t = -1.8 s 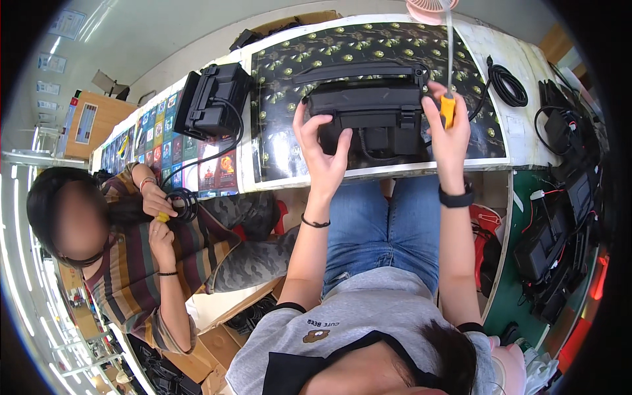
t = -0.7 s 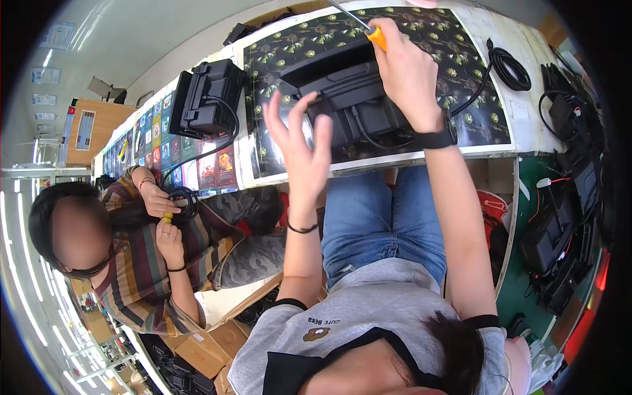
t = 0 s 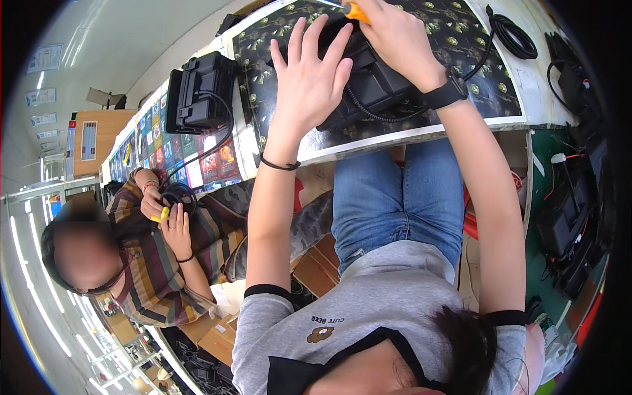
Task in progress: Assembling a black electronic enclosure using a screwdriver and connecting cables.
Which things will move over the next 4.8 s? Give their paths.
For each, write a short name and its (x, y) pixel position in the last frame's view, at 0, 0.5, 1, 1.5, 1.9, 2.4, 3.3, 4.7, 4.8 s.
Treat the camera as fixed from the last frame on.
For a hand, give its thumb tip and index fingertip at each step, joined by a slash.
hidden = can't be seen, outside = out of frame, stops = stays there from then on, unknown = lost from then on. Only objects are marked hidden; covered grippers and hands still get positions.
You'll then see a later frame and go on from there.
yellow-handled screwdriver: (348, 8) (443, 100) (413, 152) (407, 139) (400, 139) (405, 138) (389, 150) (458, 73) (439, 41)
black hinged enclosure: (360, 77) (355, 73) (352, 69) (351, 67) (349, 68) (355, 67) (345, 64) (358, 61) (354, 65)
left hand: (347, 60)/(349, 29) (348, 64)/(355, 36) (325, 56)/(319, 25) (319, 54)/(319, 36) (314, 52)/(313, 36) (316, 52)/(313, 35) (304, 57)/(298, 37) (355, 66)/(338, 28) (351, 65)/(329, 24)
right hand: (364, 17)/(358, 2) (436, 120)/(444, 90) (431, 179)/(426, 153) (427, 170)/(418, 142) (430, 177)/(415, 143) (431, 174)/(418, 142) (403, 183)/(399, 153) (443, 90)/(442, 72) (422, 56)/(424, 42)

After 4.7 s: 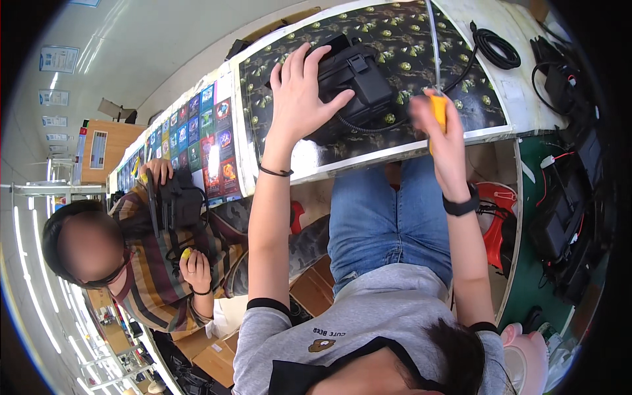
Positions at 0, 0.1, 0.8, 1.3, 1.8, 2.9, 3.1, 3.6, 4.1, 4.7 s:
yellow-handled screwdriver: (437, 89) (420, 61) (416, 49) (411, 47) (417, 43) (497, 78) (497, 81) (528, 13) hidden hidden
black hinged enclosure: (348, 85) (343, 89) (347, 109) (336, 116) (278, 95) (210, 113) stops
coiled black cable: (496, 48) (496, 48) (496, 48) (496, 48) (496, 48) (177, 56) (186, 107) (196, 103) stops
left hand: (343, 89)/(326, 56) (339, 89)/(319, 52) (337, 122)/(311, 90) (328, 129)/(297, 95) (277, 104)/(243, 86) (183, 74)/(196, 65) (215, 108)/(212, 108) (387, 97)/(389, 93) (499, 148)/(516, 124) (501, 151)/(524, 125)
right hand: (424, 106)/(423, 90) (405, 77)/(407, 63) (384, 70)/(400, 52) (374, 78)/(392, 54) (401, 65)/(407, 50) (484, 87)/(493, 80) (484, 88)/(494, 82) outside/(503, 0) unknown

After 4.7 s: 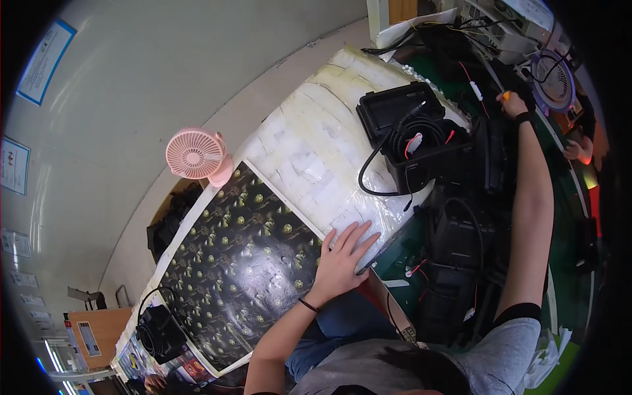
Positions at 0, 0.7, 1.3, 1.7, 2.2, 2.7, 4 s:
yellow-handled screwdriver: (502, 90) hidden (205, 361) (306, 347) (367, 322) (294, 316) (245, 285)
black hinged enclosure: (491, 99) (521, 83) (162, 393) (223, 367) (232, 350) (234, 347) (243, 343)
left hand: (366, 271)/(377, 235) (368, 262)/(379, 230) (213, 309)/(206, 297) (231, 342)/(205, 328) (270, 346)/(249, 349) (271, 365)/(259, 373) (279, 362)/(268, 357)
right hand: (500, 95)/(501, 95) (560, 51)/(555, 47) (78, 227)/(85, 236) (273, 335)/(274, 334) (342, 313)/(338, 306) (283, 331)/(273, 313) (233, 296)/(230, 278)

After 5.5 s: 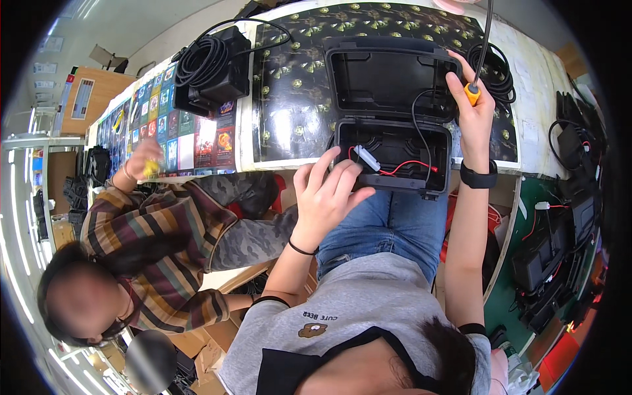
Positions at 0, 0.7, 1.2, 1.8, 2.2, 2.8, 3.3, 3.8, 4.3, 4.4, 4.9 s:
yellow-handled screwdriver: (475, 83) (496, 92) (479, 71) (506, 140) (509, 149) (483, 158) (484, 144) (490, 142) (467, 148) (467, 144) (422, 44)
black hinged enclosure: (390, 118) (391, 110) (392, 103) (385, 122) (386, 130) (384, 123) (388, 123) (388, 111) (383, 116) (383, 116) (382, 106)
left hand: (371, 186)/(356, 168) (369, 177)/(361, 155) (372, 141)/(329, 107) (369, 181)/(385, 167) (399, 204)/(411, 204) (393, 159)/(378, 155) (377, 152)/(335, 115) (366, 124)/(339, 104) (363, 129)/(336, 113) (364, 128)/(336, 112) (360, 117)/(333, 99)
right hand: (448, 72)/(450, 53) (465, 77)/(455, 60) (456, 61)/(446, 54) (462, 116)/(452, 109) (469, 124)/(455, 119) (445, 133)/(445, 139) (450, 123)/(444, 130) (466, 120)/(453, 117) (435, 140)/(441, 117) (438, 138)/(442, 113) (411, 37)/(417, 32)

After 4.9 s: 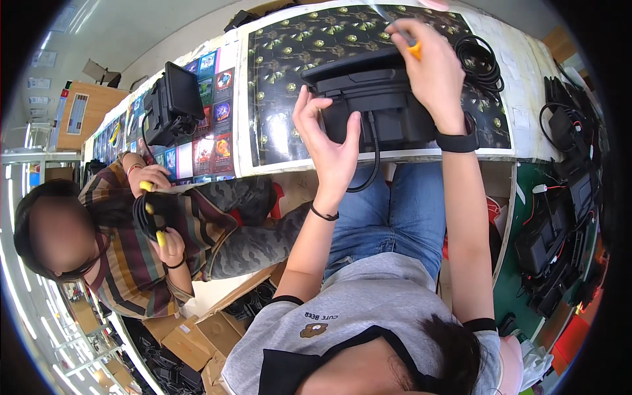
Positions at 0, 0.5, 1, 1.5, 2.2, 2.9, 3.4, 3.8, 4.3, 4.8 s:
yellow-handled screwdriver: (407, 39) (401, 44) (460, 97) (429, 164) (412, 174) (409, 181) (401, 170) (397, 172) (471, 164) (508, 114)
black hinged enclosure: (373, 102) (373, 96) (374, 99) (358, 89) (363, 86) (369, 84) (366, 84) (370, 83) (364, 77) (366, 86)
left hand: (353, 114)/(326, 98) (368, 55)/(368, 41) (372, 88)/(371, 60) (335, 84)/(331, 59) (340, 79)/(333, 58) (342, 73)/(341, 59) (342, 75)/(341, 57) (356, 71)/(345, 51) (360, 85)/(340, 46) (380, 84)/(356, 51)
right hand: (396, 34)/(401, 29) (398, 44)/(396, 32) (445, 95)/(453, 87) (439, 181)/(444, 162) (420, 195)/(423, 173) (418, 202)/(421, 174) (407, 194)/(409, 173) (412, 194)/(403, 167) (473, 185)/(467, 162) (494, 123)/(503, 110)

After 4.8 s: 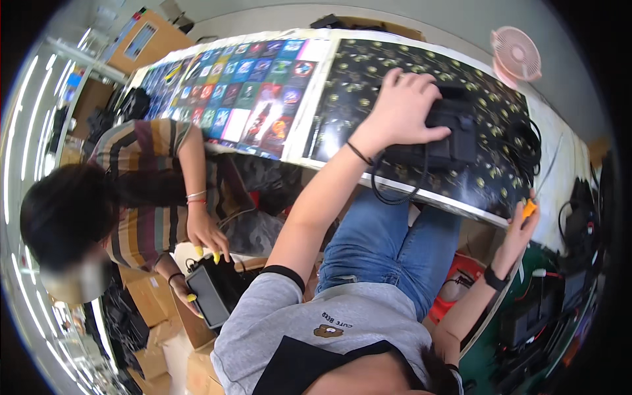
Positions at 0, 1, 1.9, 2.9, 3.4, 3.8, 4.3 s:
yellow-handled screwdriver: (535, 197) (486, 163) (527, 198) (577, 186) (529, 158) (547, 171) (528, 226)
black hinged enclosure: (430, 128) (292, 78) stops
coiled black cable: (523, 148) (523, 148) (298, 59) (287, 58) stops
black hinged enclosure: (580, 219) (580, 219) (580, 219) (579, 216) (503, 144) (484, 146) (485, 154)
coiled black cable: hidden hidden hidden hidden (501, 144) (492, 148) (428, 80)
left hand: (443, 131)/(433, 95) (375, 83)/(368, 65) (292, 61)/(290, 54) (292, 113)/(280, 100) (472, 131)/(472, 102) (479, 148)/(486, 122) (432, 115)/(442, 91)
right hand: (521, 201)/(532, 192) (477, 180)/(485, 163) (511, 191)/(517, 183) (574, 203)/(579, 195) (516, 163)/(526, 153) (527, 168)/(526, 176) (505, 208)/(509, 222)

